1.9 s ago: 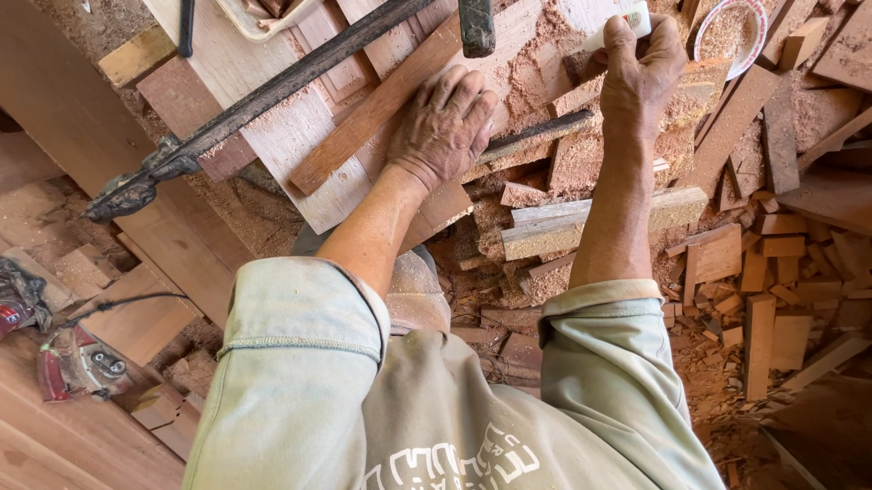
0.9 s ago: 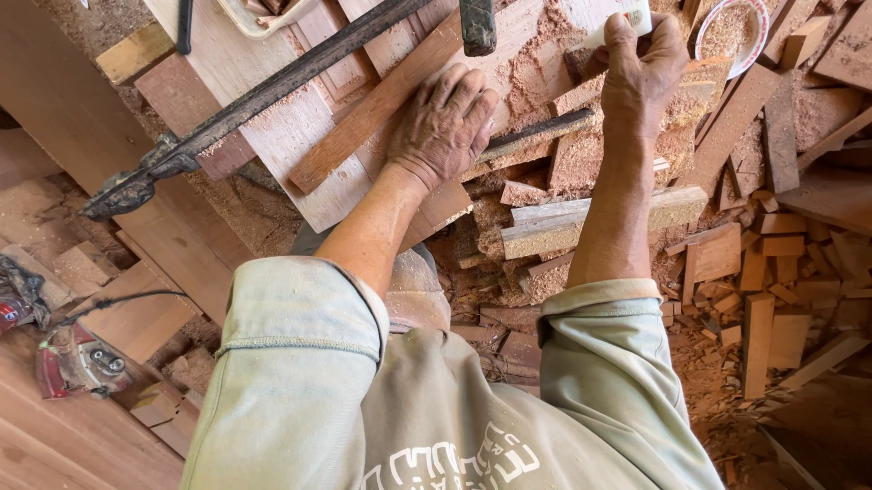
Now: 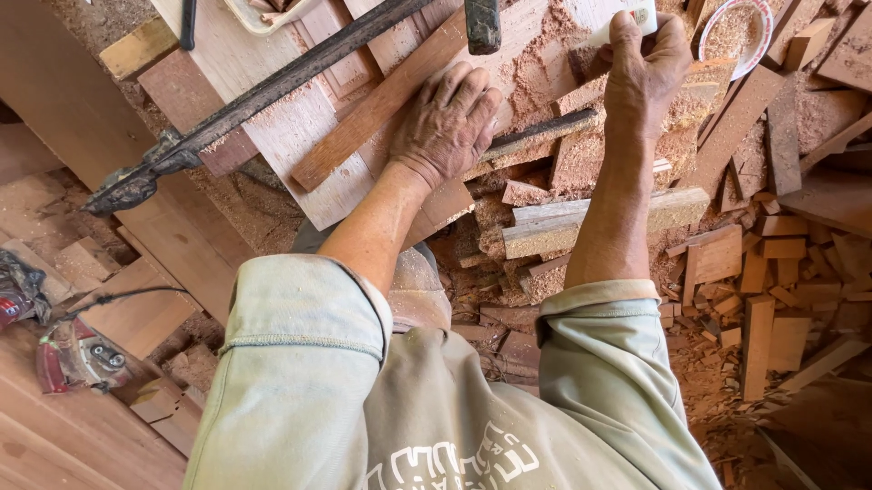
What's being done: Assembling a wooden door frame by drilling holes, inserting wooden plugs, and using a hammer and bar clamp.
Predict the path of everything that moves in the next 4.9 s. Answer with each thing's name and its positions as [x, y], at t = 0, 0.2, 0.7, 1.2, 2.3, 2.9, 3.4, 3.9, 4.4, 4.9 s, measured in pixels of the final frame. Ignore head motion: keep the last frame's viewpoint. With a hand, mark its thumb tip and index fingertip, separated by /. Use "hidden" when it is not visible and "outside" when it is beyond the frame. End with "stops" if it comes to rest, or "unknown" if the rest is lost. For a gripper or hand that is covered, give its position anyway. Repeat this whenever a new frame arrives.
small white glue bottle: [628, 23] [627, 23] [630, 21] [628, 24] [645, 43] [641, 37] [641, 34] [643, 38] [646, 47] [645, 48]
right hand: [624, 15]/[630, 28] [622, 14]/[630, 27] [627, 12]/[632, 25] [624, 13]/[628, 28] [636, 39]/[643, 49] [635, 29]/[643, 44] [634, 26]/[639, 42] [636, 30]/[644, 45] [635, 41]/[647, 51] [633, 42]/[644, 53]

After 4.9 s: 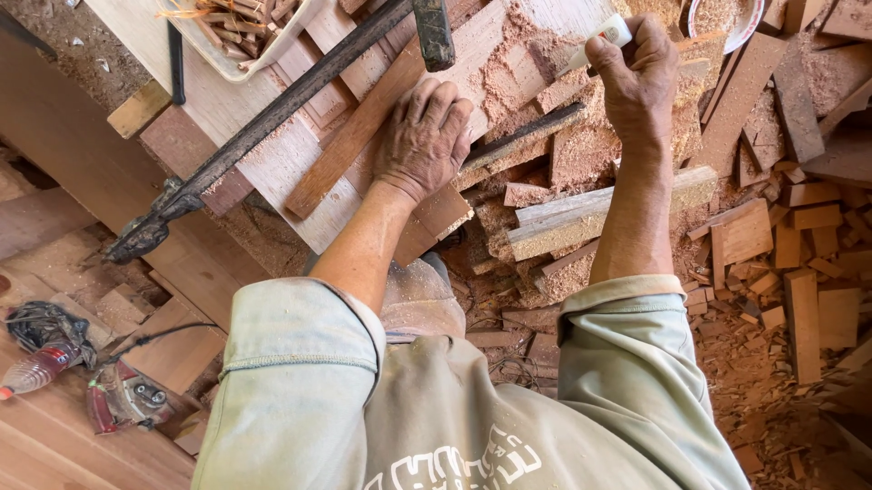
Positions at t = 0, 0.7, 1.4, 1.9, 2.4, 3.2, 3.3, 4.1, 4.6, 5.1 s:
small white glue bottle: [604, 39] [601, 27] [618, 124] [593, 328] [564, 375] [538, 351] [547, 334] [275, 301] [38, 289] outside
left hand: [465, 134]/[467, 105] [465, 136]/[467, 107] [472, 136]/[472, 93] [551, 89]/[496, 24] [564, 74]/outside [481, 248]/[497, 213] [445, 303]/[468, 282] [249, 278]/[244, 282] [80, 303]/[71, 264] outside
right hand: [591, 35]/[604, 44] [591, 20]/[602, 29] [633, 125]/[628, 117] [600, 329]/[599, 329] [570, 376]/[565, 374] [541, 347]/[533, 347] [550, 334]/[548, 333] [279, 298]/[271, 278] [28, 280]/[27, 268] outside

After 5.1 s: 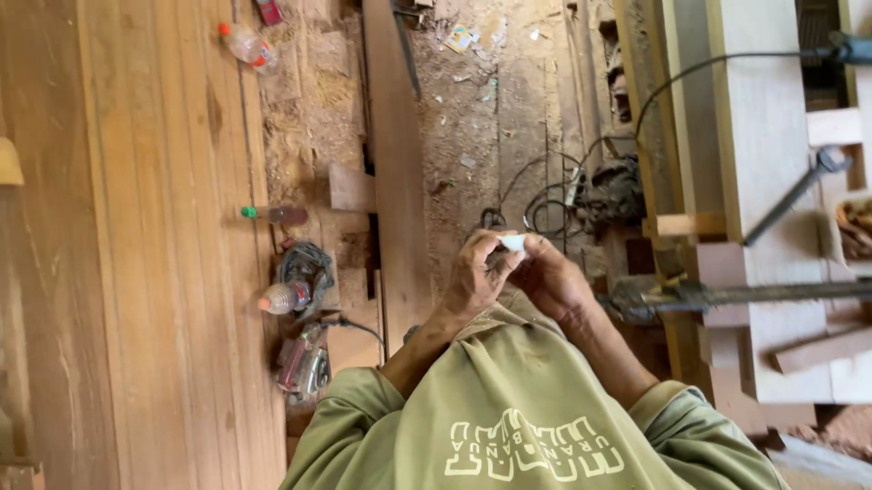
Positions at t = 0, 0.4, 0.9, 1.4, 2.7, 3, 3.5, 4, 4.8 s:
small white glue bottle: [512, 242] [428, 124] [401, 6] outside outside hidden hidden hidden hidden
left hand: [522, 253]/[511, 238] [429, 129]/[426, 130] unknown
right hand: [525, 236]/[514, 235] [544, 110]/[553, 119] outside outside outside outside outside outside outside

